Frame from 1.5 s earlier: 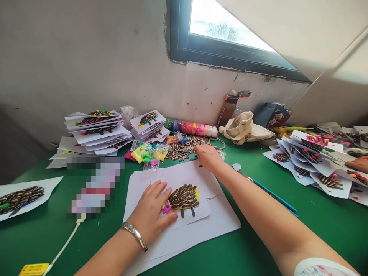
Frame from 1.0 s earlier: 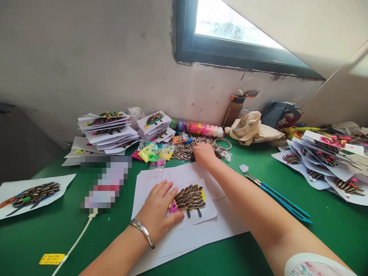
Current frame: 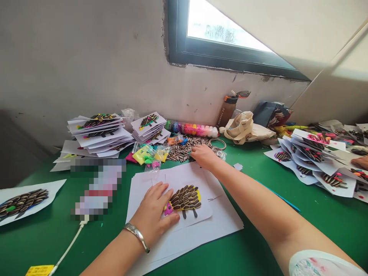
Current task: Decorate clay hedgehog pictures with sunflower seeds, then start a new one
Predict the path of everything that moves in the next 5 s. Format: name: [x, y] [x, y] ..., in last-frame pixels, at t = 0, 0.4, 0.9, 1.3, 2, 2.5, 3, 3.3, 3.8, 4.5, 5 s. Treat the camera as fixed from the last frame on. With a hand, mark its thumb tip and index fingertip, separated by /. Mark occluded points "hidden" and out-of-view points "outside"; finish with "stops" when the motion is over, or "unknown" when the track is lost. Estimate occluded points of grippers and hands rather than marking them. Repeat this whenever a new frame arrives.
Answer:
striped sunflower seed: [203, 166] [203, 166] [203, 166] [203, 166] [203, 166] [203, 166] [203, 166] [203, 166] [202, 165] [200, 193] [198, 194]
striped sunflower seed: hidden hidden [210, 183] [200, 189] [200, 189] stops
right hand: [197, 158]/[195, 159] [196, 156]/[194, 157] [214, 185]/[212, 185] [207, 191]/[201, 191] [207, 187]/[201, 190] [203, 190]/[198, 191] [205, 190]/[201, 193] [208, 184]/[203, 186] [206, 166]/[203, 168] [208, 193]/[200, 194] [207, 194]/[199, 196]

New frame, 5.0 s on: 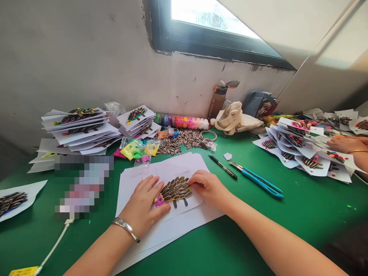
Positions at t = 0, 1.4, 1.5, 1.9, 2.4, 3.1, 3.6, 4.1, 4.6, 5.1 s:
small plastic bag of green clay: [138, 155] [138, 155] [138, 155] [138, 155] [138, 155] [138, 155] [138, 155] [142, 151] [172, 181] [169, 178]
left hand: [167, 204]/[164, 184] [167, 203]/[165, 184] [167, 204]/[164, 184] [167, 204]/[164, 183] [166, 204]/[164, 185] [166, 202]/[160, 178] [143, 158]/[144, 152] [143, 149]/[145, 150] [174, 183]/[174, 181] [168, 175]/[165, 173]
right hand: [197, 185]/[189, 187] [194, 184]/[191, 190] [196, 184]/[192, 188] [197, 182]/[192, 186] [195, 183]/[192, 187] [196, 185]/[192, 189] [196, 185]/[192, 189] [197, 178]/[192, 181] [178, 168]/[178, 172] [183, 169]/[180, 178]

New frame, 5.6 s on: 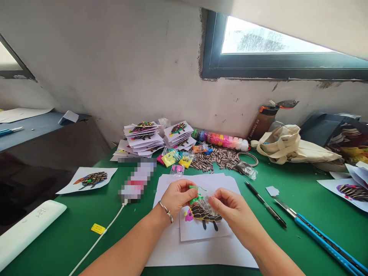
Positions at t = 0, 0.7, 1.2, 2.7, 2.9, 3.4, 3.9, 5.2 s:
small plastic bag of green clay: [199, 197] [198, 203] [198, 203] [203, 201] [202, 205] [202, 193] [203, 207] [203, 206]
left hand: [203, 190]/[198, 190] [199, 187]/[198, 193] [201, 192]/[200, 192] [203, 197]/[200, 179] [204, 192]/[204, 193] [202, 191]/[199, 193] [204, 193]/[201, 199] [206, 194]/[201, 201]
right hand: [210, 198]/[217, 209] [212, 213]/[210, 217] [210, 211]/[208, 220] [214, 199]/[211, 206] [213, 201]/[211, 208] [211, 200]/[208, 206] [210, 208]/[207, 210] [204, 210]/[202, 210]

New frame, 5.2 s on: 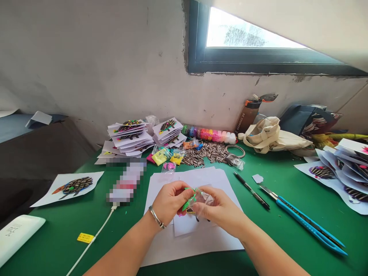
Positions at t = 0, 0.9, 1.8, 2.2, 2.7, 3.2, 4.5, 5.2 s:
small plastic bag of green clay: [194, 201] [195, 202] [197, 204] [196, 207] [196, 207] [194, 201] [173, 175] [168, 178]
pinch of green clay: hidden hidden hidden hidden hidden hidden [208, 186] [197, 194]
left hand: [197, 189]/[192, 196] [196, 190]/[190, 197] [199, 192]/[195, 202] [198, 193]/[197, 204] [198, 191]/[194, 201] [195, 188]/[191, 196] [173, 176]/[170, 164] [203, 195]/[202, 197]
right hand: [195, 205]/[193, 205] [196, 202]/[191, 197] [196, 203]/[193, 202] [203, 201]/[196, 201] [203, 198]/[195, 206] [206, 198]/[196, 189] [209, 181]/[209, 192] [199, 191]/[199, 198]

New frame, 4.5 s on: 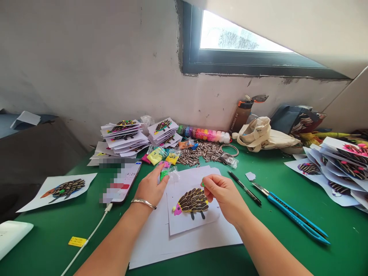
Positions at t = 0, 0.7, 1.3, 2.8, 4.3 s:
pinch of green clay: [202, 185] [191, 192] [190, 192] [190, 193] hidden
left hand: [168, 176]/[166, 164] [197, 194]/[196, 196] [192, 188]/[191, 197] [193, 194]/[190, 199] [186, 185]/[183, 190]
right hand: [203, 179]/[204, 190] [193, 190]/[194, 196] [194, 193]/[188, 198] [194, 198]/[189, 201] [201, 184]/[200, 189]

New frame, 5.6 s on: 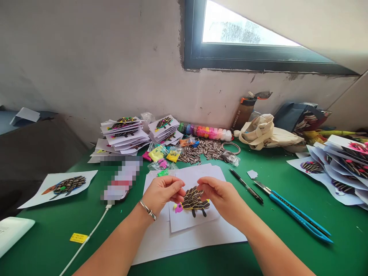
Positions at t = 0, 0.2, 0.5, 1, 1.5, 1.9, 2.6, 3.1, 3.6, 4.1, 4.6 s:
left hand: [187, 182]/[184, 186] [186, 182]/[181, 190] [186, 182]/[182, 188] [185, 180]/[182, 188] [181, 176]/[180, 185] [183, 180]/[182, 182] [183, 180]/[182, 183] [184, 181]/[182, 183] [184, 181]/[183, 184] [184, 182]/[184, 184] [187, 196]/[193, 199]
right hand: [206, 186]/[199, 188] [203, 188]/[206, 195] [204, 185]/[203, 190] [202, 188]/[202, 196] [201, 189]/[203, 198] [204, 188]/[197, 191] [201, 190]/[196, 194] [202, 191]/[196, 192] [202, 193]/[197, 197] [206, 195]/[198, 200] [208, 196]/[196, 198]

